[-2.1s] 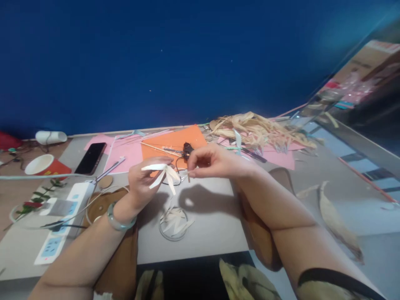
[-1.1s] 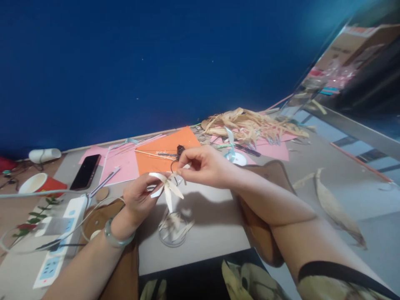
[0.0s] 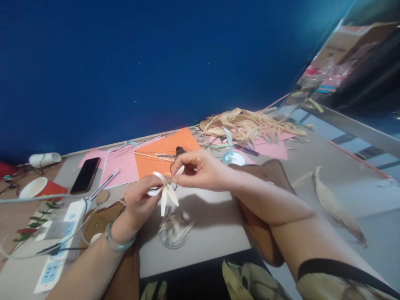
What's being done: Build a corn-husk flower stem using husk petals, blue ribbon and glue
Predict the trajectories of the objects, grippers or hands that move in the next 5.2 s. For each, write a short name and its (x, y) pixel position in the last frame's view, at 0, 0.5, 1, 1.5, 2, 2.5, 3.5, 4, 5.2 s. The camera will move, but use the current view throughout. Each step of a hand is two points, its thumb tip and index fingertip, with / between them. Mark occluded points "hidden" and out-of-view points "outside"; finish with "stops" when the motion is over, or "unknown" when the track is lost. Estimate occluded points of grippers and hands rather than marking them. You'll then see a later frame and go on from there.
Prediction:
single corn-husk petal: (179, 172) (173, 170) (170, 172) (169, 172) (172, 157) (172, 157) (176, 153) (176, 156) (173, 171)
left hand: (163, 184)/(165, 187) (159, 183)/(161, 185) (157, 182)/(156, 186) (157, 181)/(156, 185) (160, 182)/(158, 181) (162, 184)/(160, 185) (161, 183)/(167, 179) (160, 182)/(164, 178) (163, 185)/(166, 183)
right hand: (171, 182)/(175, 180) (165, 181)/(166, 183) (166, 182)/(162, 184) (164, 181)/(163, 183) (166, 166)/(173, 174) (166, 165)/(174, 173) (169, 161)/(177, 170) (169, 166)/(175, 174) (170, 177)/(167, 184)

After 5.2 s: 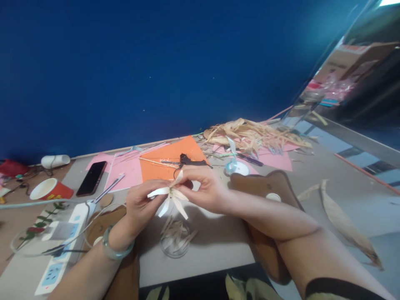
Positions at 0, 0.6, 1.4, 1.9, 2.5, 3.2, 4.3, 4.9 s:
white corn-husk flower: (170, 195) (171, 196) (173, 199) (173, 201) (172, 202) (173, 204) hidden (149, 181)
single corn-husk petal: (178, 178) (178, 178) (176, 180) (175, 182) (177, 181) (176, 181) hidden (149, 162)
left hand: (168, 191)/(171, 189) (168, 191)/(171, 190) (173, 195)/(175, 192) (172, 199)/(175, 196) stops
right hand: (175, 184)/(172, 191) (174, 186)/(173, 190) (176, 188)/(175, 192) (176, 192)/(177, 195) (177, 190)/(177, 193) (175, 193)/(180, 195) (185, 163)/(184, 164) (195, 165)/(191, 161)

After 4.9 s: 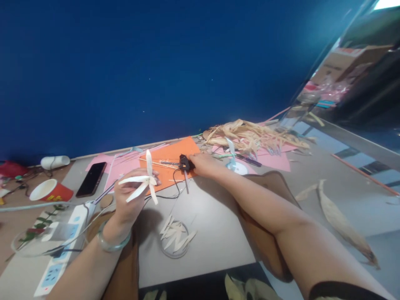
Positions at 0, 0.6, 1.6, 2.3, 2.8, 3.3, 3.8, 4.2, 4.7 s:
white corn-husk flower: (149, 181) (151, 179) (154, 189) stops
single corn-husk petal: (149, 163) (150, 162) (156, 169) (155, 168) (155, 168) (154, 167) (156, 169) (155, 169) (152, 169)
black hot glue gun: (186, 164) (193, 151) (189, 182) (190, 181) (190, 182) (190, 183) (192, 183) (191, 184) (186, 158)
left hand: (154, 181)/(151, 177) (150, 178)/(149, 176) (155, 184)/(156, 186) (154, 184)/(155, 187) (155, 185)/(156, 187) (155, 184)/(155, 188) (155, 186)/(155, 188) (155, 186)/(155, 187) (152, 185)/(151, 186)
right hand: (194, 165)/(190, 162) (189, 160)/(191, 164) (193, 185)/(189, 184) (192, 184)/(191, 184) (193, 185)/(194, 186) (194, 185)/(193, 187) (197, 185)/(192, 185) (196, 185)/(190, 186) (192, 162)/(190, 158)

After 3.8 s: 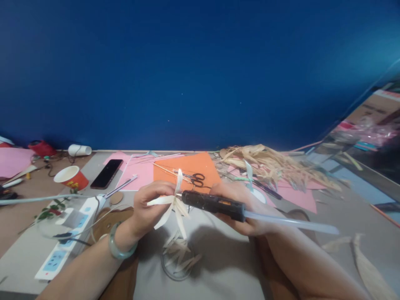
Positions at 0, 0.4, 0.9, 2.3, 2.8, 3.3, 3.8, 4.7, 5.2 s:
white corn-husk flower: (174, 201) (174, 200) (171, 198) (182, 206) (182, 205) (184, 205) (183, 203) (185, 204) (192, 196)
single corn-husk petal: (179, 181) (178, 180) (173, 179) (183, 187) (187, 190) (189, 194) (187, 192) (185, 193) (194, 184)
black hot glue gun: (214, 204) (213, 205) (204, 174) (200, 179) stops
left hand: (176, 198)/(175, 200) (176, 197)/(175, 199) (170, 195)/(171, 196) (182, 205)/(180, 204) (183, 204)/(182, 203) (183, 203)/(182, 203) (182, 202)/(180, 204) (185, 200)/(180, 201) (182, 196)/(180, 191)
right hand: (218, 207)/(213, 206) (217, 207)/(211, 206) (210, 179)/(208, 175) (183, 208)/(184, 199) (186, 204)/(183, 202) (186, 204)/(185, 201) (185, 207)/(185, 202) (186, 204)/(185, 201) (192, 196)/(191, 197)

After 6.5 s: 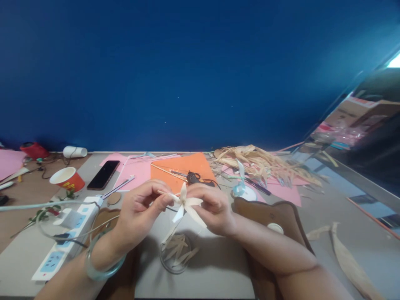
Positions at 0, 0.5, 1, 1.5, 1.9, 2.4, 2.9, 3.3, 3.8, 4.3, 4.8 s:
white corn-husk flower: (184, 204) (187, 201) (187, 203) (184, 199) (180, 196) (175, 189) (179, 187) (184, 191) (186, 195) (183, 193) (180, 190)
single corn-husk petal: (184, 193) (189, 188) (190, 192) (186, 186) (181, 182) (179, 175) hidden hidden hidden hidden hidden
left hand: (171, 195)/(171, 201) (175, 200)/(177, 189) (183, 202)/(183, 198) (181, 200)/(180, 193) (177, 197)/(177, 197) (172, 190)/(171, 195) (167, 183)/(170, 184) (175, 186)/(178, 188) (177, 193)/(181, 195) (176, 192)/(177, 194) (173, 187)/(174, 189)
right hand: (187, 203)/(186, 204) (189, 198)/(188, 201) (189, 201)/(188, 203) (186, 200)/(185, 200) (186, 200)/(182, 201) (185, 199)/(177, 192) (199, 171)/(195, 170) (193, 189)/(189, 183) (188, 188)/(192, 193) (188, 187)/(190, 193) (190, 190)/(194, 195)

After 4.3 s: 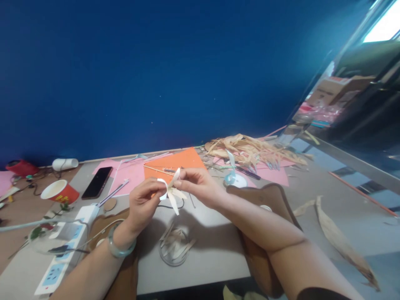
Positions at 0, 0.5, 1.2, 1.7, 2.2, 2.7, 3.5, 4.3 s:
white corn-husk flower: (171, 190) (168, 187) (178, 200) (178, 199) (180, 199) (179, 198) (178, 197) (168, 189)
left hand: (165, 189)/(166, 191) (162, 186)/(163, 187) (173, 196)/(175, 196) (173, 195)/(175, 196) (173, 197)/(176, 198) (175, 197)/(175, 202) (172, 195)/(176, 193) (165, 189)/(165, 190)
right hand: (173, 183)/(177, 189) (177, 186)/(182, 190) (174, 201)/(174, 190) (171, 200)/(172, 191) (172, 188)/(178, 188) (170, 199)/(177, 196) (174, 187)/(182, 187) (173, 185)/(172, 184)

